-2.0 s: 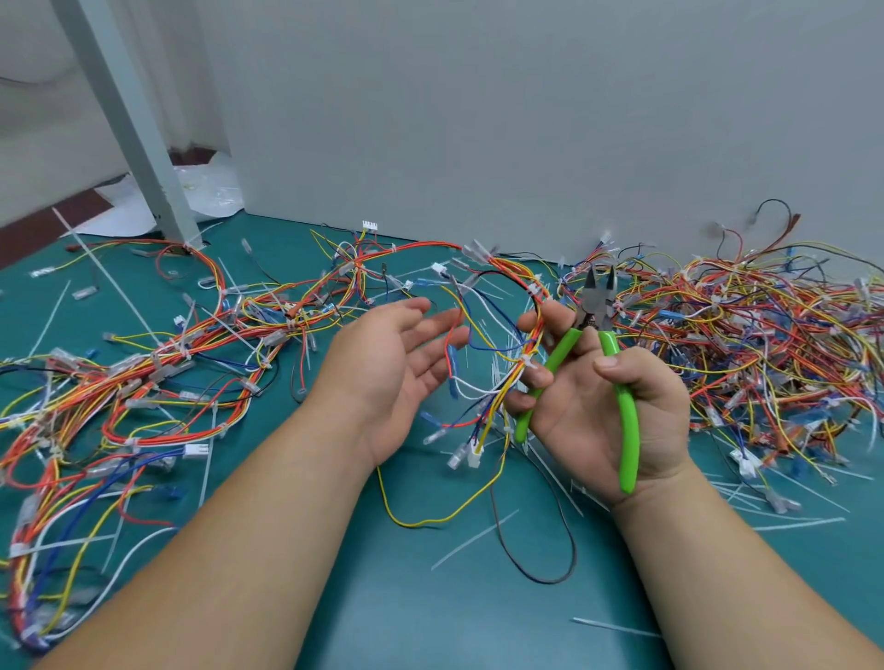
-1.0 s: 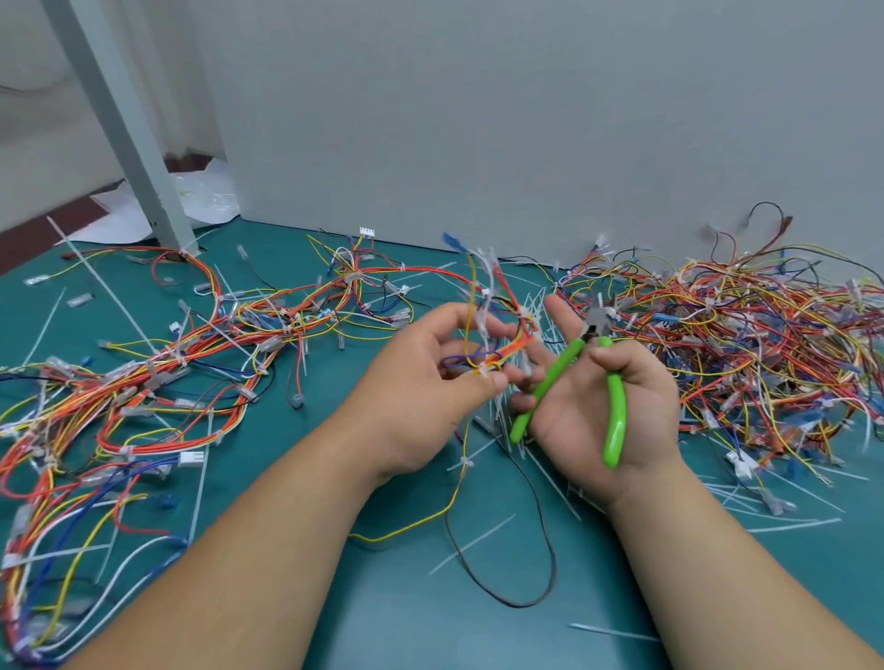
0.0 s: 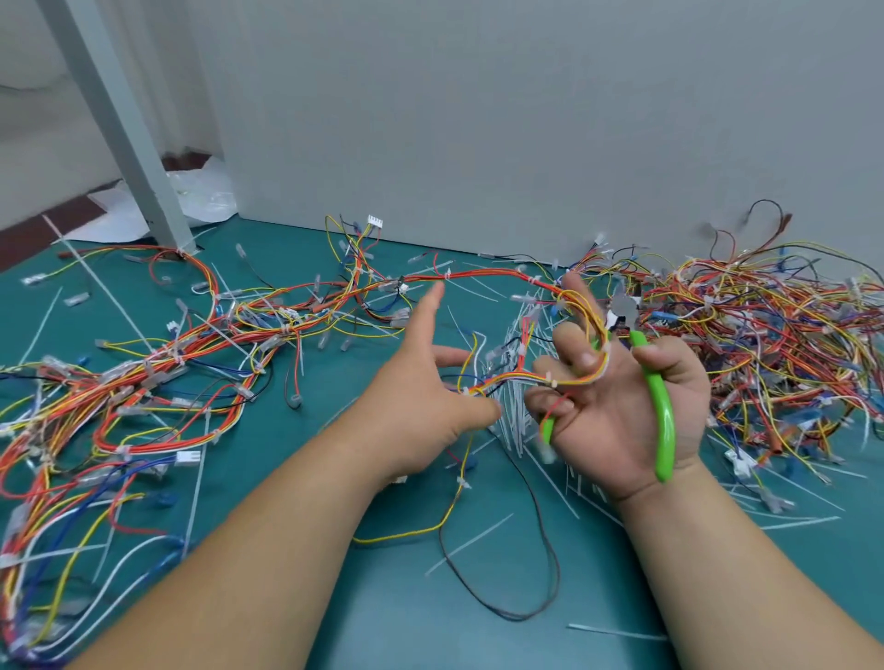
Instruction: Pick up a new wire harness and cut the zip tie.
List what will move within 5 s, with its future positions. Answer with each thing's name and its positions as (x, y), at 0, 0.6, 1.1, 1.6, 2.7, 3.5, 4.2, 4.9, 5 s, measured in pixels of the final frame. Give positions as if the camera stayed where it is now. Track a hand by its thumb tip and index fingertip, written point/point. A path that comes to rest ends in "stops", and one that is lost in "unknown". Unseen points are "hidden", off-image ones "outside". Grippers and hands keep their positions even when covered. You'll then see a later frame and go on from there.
green-handled wire cutters: (638, 352) (656, 360) (612, 372) (611, 375) (591, 374) (604, 361) (542, 390) (572, 378) (568, 381)
multicolored wire harness: (594, 318) (619, 296) (581, 319) (573, 310) (576, 308) (552, 299) (521, 331) (573, 309) (569, 312)
left hand: (499, 405)/(451, 278) (455, 317)/(451, 321) (371, 261)/(393, 270) (370, 273)/(395, 272) (458, 316)/(480, 308) (516, 384)/(516, 372) (485, 318)/(462, 270) (499, 374)/(499, 394) (502, 336)/(519, 369)
right hand: (617, 342)/(558, 304) (638, 332)/(604, 302) (592, 352)/(549, 323) (580, 355)/(544, 339) (567, 344)/(525, 312) (581, 343)/(551, 291) (507, 353)/(516, 344) (566, 320)/(542, 314) (557, 324)/(538, 311)

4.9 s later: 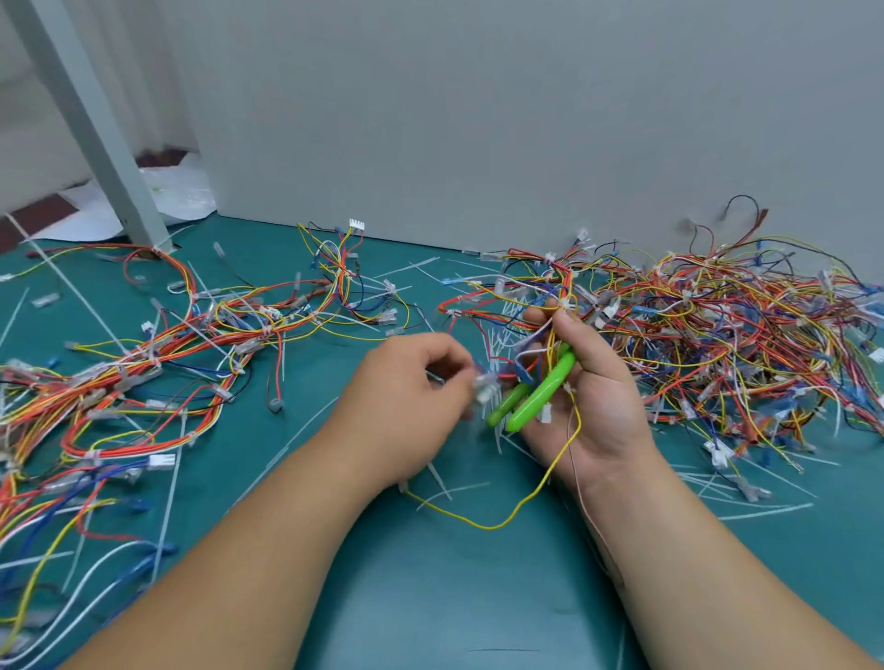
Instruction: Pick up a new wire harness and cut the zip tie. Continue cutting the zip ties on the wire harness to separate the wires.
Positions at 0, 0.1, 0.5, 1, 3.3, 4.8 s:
green-handled wire cutters: (552, 373) (548, 377) (573, 365) (572, 362) (651, 287) (525, 396)
multicolored wire harness: (552, 304) (548, 307) (579, 308) (576, 314) (551, 282) hidden
left hand: (480, 370)/(479, 390) (482, 332)/(498, 365) (461, 300)/(435, 341) (531, 418)/(522, 428) (478, 336)/(471, 361) (304, 291)/(283, 292)
right hand: (545, 315)/(523, 310) (536, 319)/(518, 307) (585, 309)/(564, 295) (581, 308)/(573, 292) (628, 263)/(594, 267) (484, 396)/(480, 349)

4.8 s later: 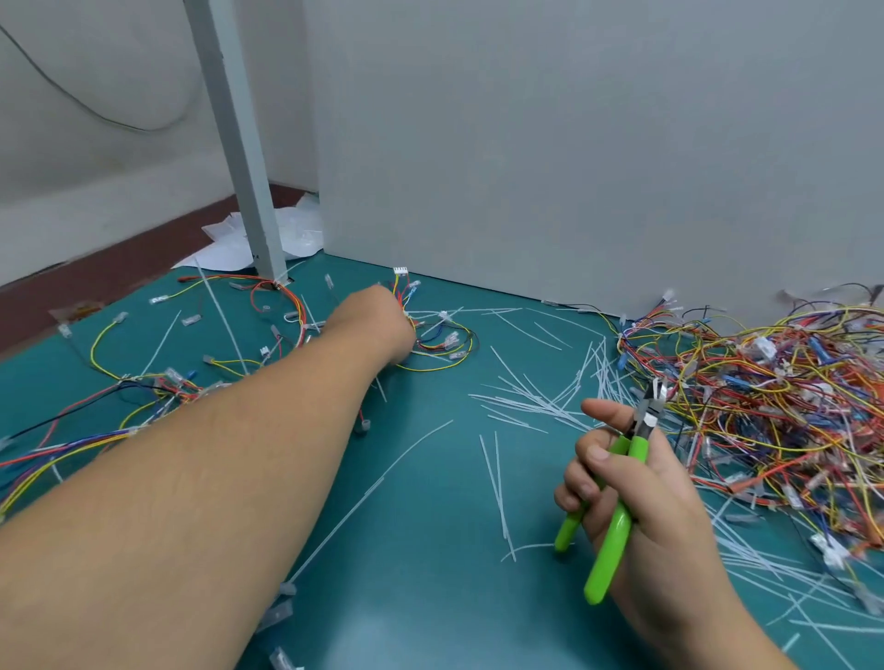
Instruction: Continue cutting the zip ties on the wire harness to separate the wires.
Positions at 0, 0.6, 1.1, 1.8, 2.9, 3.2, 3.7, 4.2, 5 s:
green-handled wire cutters: (627, 463) (628, 460) (631, 460) (625, 456) (611, 461) (603, 465) (671, 443) (574, 435) (656, 299)
multicolored wire harness: (407, 332) (424, 320) (405, 338) (393, 348) (492, 431) (487, 438) (524, 410) (518, 338) (497, 306)
left hand: (400, 330)/(383, 330) (417, 282)/(434, 280) (390, 332)/(402, 294) (396, 281)/(390, 288) (556, 366)/(563, 366) (557, 386)/(549, 372) (531, 430)/(515, 426) (533, 337)/(519, 360) (436, 375)/(396, 355)
right hand: (585, 457)/(580, 409) (586, 453)/(580, 406) (586, 452)/(586, 407) (584, 454)/(579, 407) (562, 477)/(567, 375) (562, 493)/(564, 380) (616, 462)/(623, 356) (533, 474)/(519, 343) (612, 303)/(595, 228)

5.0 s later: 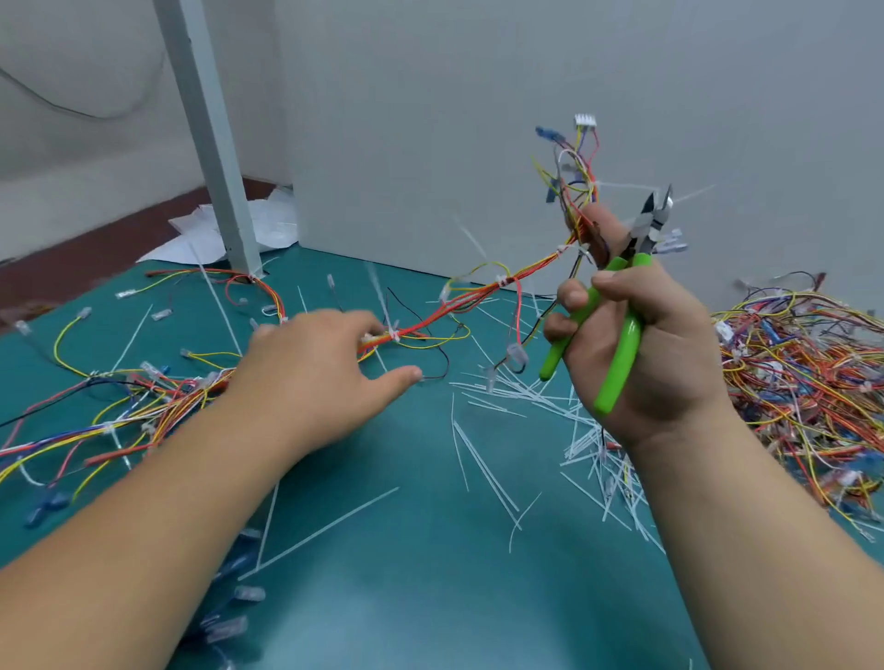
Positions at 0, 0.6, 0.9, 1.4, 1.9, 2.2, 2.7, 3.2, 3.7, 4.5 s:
green-handled wire cutters: (624, 283) (549, 326) (512, 348) (490, 349) (598, 276) (568, 318) (494, 409) (527, 416) (532, 413) (615, 400)
multicolored wire harness: (477, 293) (482, 156) (554, 207) (540, 230) (667, 167) (607, 216) (415, 393) (447, 392) (483, 424) (485, 444)
left hand: (418, 362)/(378, 344) (420, 203)/(438, 225) (508, 214)/(547, 222) (481, 273)/(497, 268) (438, 424)/(430, 407) (386, 384)/(399, 379) (495, 310)/(489, 373) (485, 339)/(479, 344) (532, 299)/(515, 332) (485, 334)/(477, 321)
right hand: (584, 287)/(568, 217) (510, 345)/(513, 247) (472, 360)/(460, 292) (444, 329)/(471, 281) (563, 238)/(591, 217) (523, 307)/(544, 268) (482, 438)/(448, 360) (511, 438)/(490, 367) (527, 438)/(506, 380) (589, 388)/(602, 334)

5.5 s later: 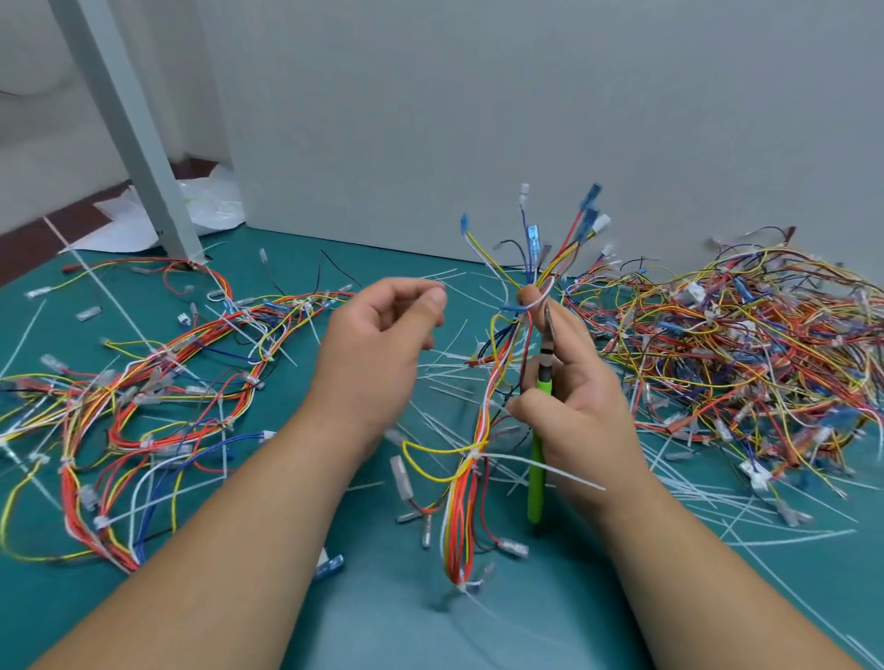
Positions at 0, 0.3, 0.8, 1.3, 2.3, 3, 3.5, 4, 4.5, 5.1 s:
green-handled wire cutters: (543, 394) (541, 390) (528, 399) (547, 380) (590, 339) (516, 362) (513, 370) (498, 375) stops
multicolored wire harness: (477, 445) (494, 439) (476, 440) (421, 447) (417, 444) (406, 431) (408, 433) (408, 435) (414, 442) (416, 445)
left hand: (436, 290)/(447, 287) (540, 386)/(524, 318) (473, 351)/(500, 335) (470, 333)/(462, 313) (451, 314)/(461, 330) (432, 305)/(437, 307) (439, 304)/(442, 296) (441, 308)/(441, 296) (457, 316)/(458, 307) (460, 316)/(460, 304)
right hand: (519, 404)/(513, 297) (511, 391)/(530, 287) (502, 409)/(502, 297) (518, 365)/(507, 329) (530, 382)/(555, 299) (491, 379)/(509, 328) (483, 384)/(495, 344) (482, 389)/(491, 364) stops

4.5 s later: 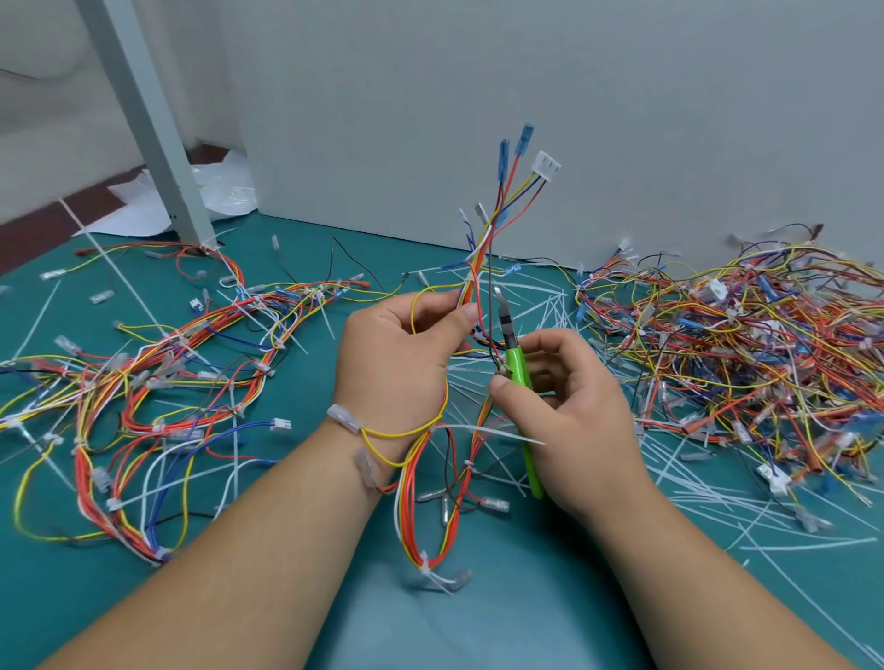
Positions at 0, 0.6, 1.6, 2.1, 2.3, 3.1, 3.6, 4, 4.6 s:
green-handled wire cutters: (517, 366) (514, 362) (528, 340) (530, 340) (530, 344) (533, 343) (580, 346) (569, 351) (568, 358)
multicolored wire harness: (425, 434) (427, 437) (437, 439) (436, 439) (436, 440) (430, 434) (421, 414) (431, 420) (454, 443)
left hand: (473, 307)/(474, 298) (475, 307)/(476, 295) (493, 316)/(503, 309) (493, 317)/(506, 308) (494, 319)/(504, 312) (482, 313)/(488, 311) (457, 312)/(460, 297) (485, 314)/(485, 295) (534, 388)/(510, 322)
right hand: (495, 381)/(511, 355) (492, 381)/(511, 357) (516, 371)/(544, 329) (517, 374)/(547, 337) (521, 376)/(543, 339) (513, 364)/(543, 338) (558, 347)/(542, 319) (555, 358)/(523, 307) (540, 368)/(530, 304)

